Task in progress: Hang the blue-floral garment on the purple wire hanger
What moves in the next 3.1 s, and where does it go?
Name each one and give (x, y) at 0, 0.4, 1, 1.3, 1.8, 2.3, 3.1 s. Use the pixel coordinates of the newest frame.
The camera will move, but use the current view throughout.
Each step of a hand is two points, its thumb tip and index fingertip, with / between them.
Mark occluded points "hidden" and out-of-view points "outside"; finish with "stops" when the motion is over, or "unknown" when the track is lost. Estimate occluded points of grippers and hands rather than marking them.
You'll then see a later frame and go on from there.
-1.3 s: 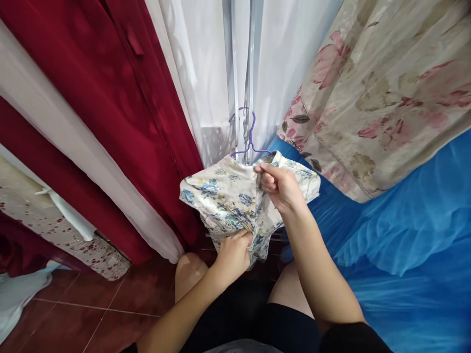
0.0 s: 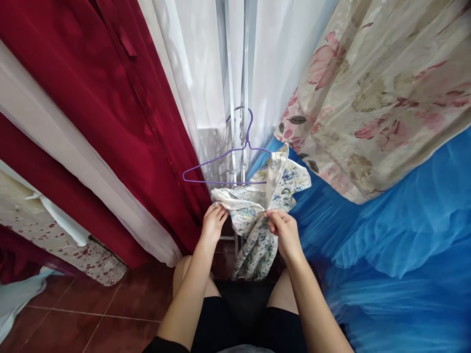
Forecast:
blue-floral garment: (261, 211) (274, 205) (273, 238) (257, 266) (272, 257) (254, 233) (236, 217)
left hand: (223, 203)/(218, 201) (268, 233)/(272, 215) (276, 243)/(283, 232) (243, 235)/(249, 223) (264, 279)/(265, 247) (203, 206)/(203, 205) (196, 168)/(200, 167)
right hand: (266, 210)/(264, 218) (267, 223)/(269, 234) unknown

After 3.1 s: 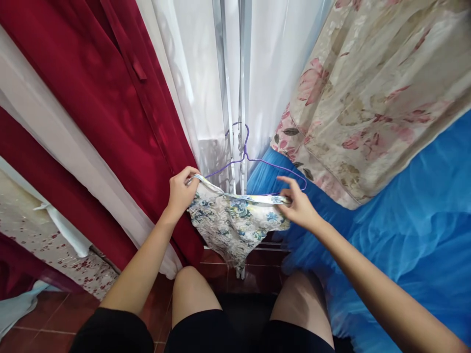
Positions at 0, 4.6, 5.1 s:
blue-floral garment: (237, 224) (220, 219) (217, 218)
purple wire hanger: (245, 167) (230, 163) (229, 164)
left hand: (198, 177)/(201, 176) (212, 259)/(212, 247) unknown
right hand: (278, 202)/(276, 180) (246, 240)/(246, 247) (229, 227)/(230, 240)

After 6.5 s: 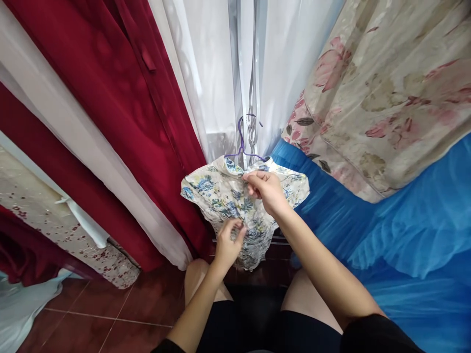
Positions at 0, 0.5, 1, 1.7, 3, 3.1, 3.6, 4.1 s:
blue-floral garment: (243, 206) (235, 201) (257, 209) (293, 244) (252, 209) (255, 197) (218, 265) (268, 210)
purple wire hanger: (243, 155) (243, 155) (243, 155) (243, 155) (243, 155) (230, 141) (212, 197) (284, 137)
left hand: (242, 226)/(241, 222) (209, 159)/(212, 164) (212, 192)/(215, 199) (271, 250)/(258, 253) unknown
right hand: (244, 175)/(246, 182) (239, 194)/(243, 199) (251, 222)/(255, 225) (313, 212)/(320, 216) (297, 167)/(305, 177) (311, 138)/(300, 152) (270, 191)/(265, 202) (335, 170)/(331, 171)

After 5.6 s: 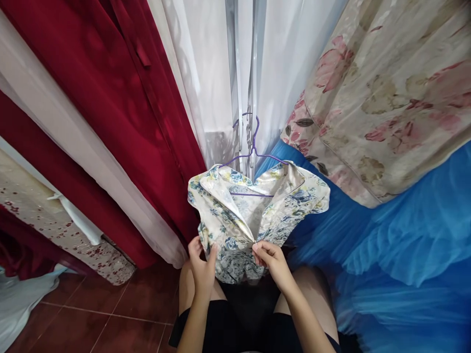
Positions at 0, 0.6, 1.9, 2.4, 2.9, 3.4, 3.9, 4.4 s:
blue-floral garment: (250, 218) (254, 206) (256, 208) (253, 202) (271, 250) (274, 271) (277, 223) (240, 210)
left hand: (215, 245)/(203, 237) (259, 254)/(263, 254) (253, 174)/(252, 183) (182, 180)/(181, 190) (258, 224)/(260, 229) (273, 261)/(276, 261) (236, 225)/(229, 231) (177, 175)/(180, 174)
right hand: (253, 244)/(256, 258) (262, 196)/(258, 205) (256, 174)/(258, 184) (247, 206)/(253, 212) (288, 234)/(282, 236) (275, 265)/(272, 268) (295, 176)/(292, 177) (287, 179)/(291, 180)

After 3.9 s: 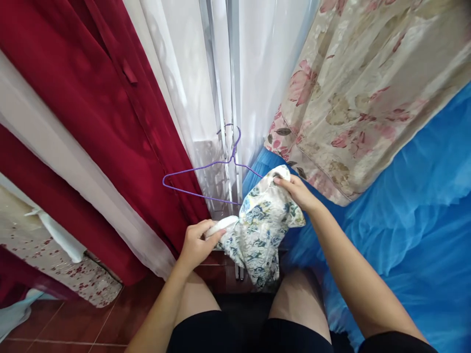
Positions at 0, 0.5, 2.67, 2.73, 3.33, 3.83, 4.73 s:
blue-floral garment: (261, 226) (227, 214) (220, 231) (219, 232) (233, 218) (233, 219) (240, 207)
left hand: (223, 230)/(216, 237) (165, 184)/(168, 183) unknown
right hand: (275, 180)/(273, 182) (267, 184)/(271, 184) (241, 253)/(241, 254) (234, 248)/(236, 255) (230, 247)/(230, 263) (230, 169)/(227, 181) (230, 215)/(228, 227)

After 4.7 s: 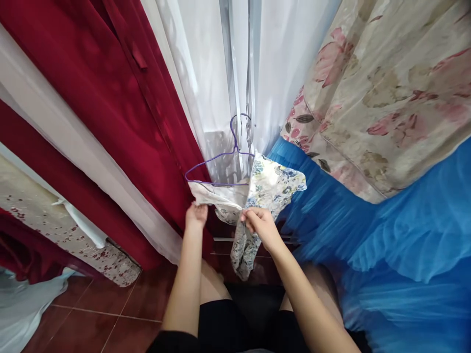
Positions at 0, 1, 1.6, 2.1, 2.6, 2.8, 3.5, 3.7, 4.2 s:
blue-floral garment: (254, 201) (303, 242) (256, 215) (246, 212) (247, 214) (209, 279) (253, 204) (252, 217) (250, 219)
purple wire hanger: (235, 160) (235, 160) (235, 160) (235, 160) (206, 164) (191, 213) (270, 137) (254, 154) (255, 158)
left hand: (197, 196)/(196, 200) (271, 253)/(267, 256) (203, 208)/(199, 211) (200, 162)/(193, 157) (198, 159)/(195, 174) (212, 174)/(217, 196) (215, 215)/(223, 209) (229, 231)/(224, 220) (237, 244)/(233, 231)
right hand: (245, 210)/(243, 222) (316, 216)/(322, 222) (275, 171)/(270, 167) (284, 181)/(275, 176) (295, 191)/(271, 184) (263, 218)/(255, 204) (338, 174)/(332, 178) (321, 179)/(315, 183) unknown

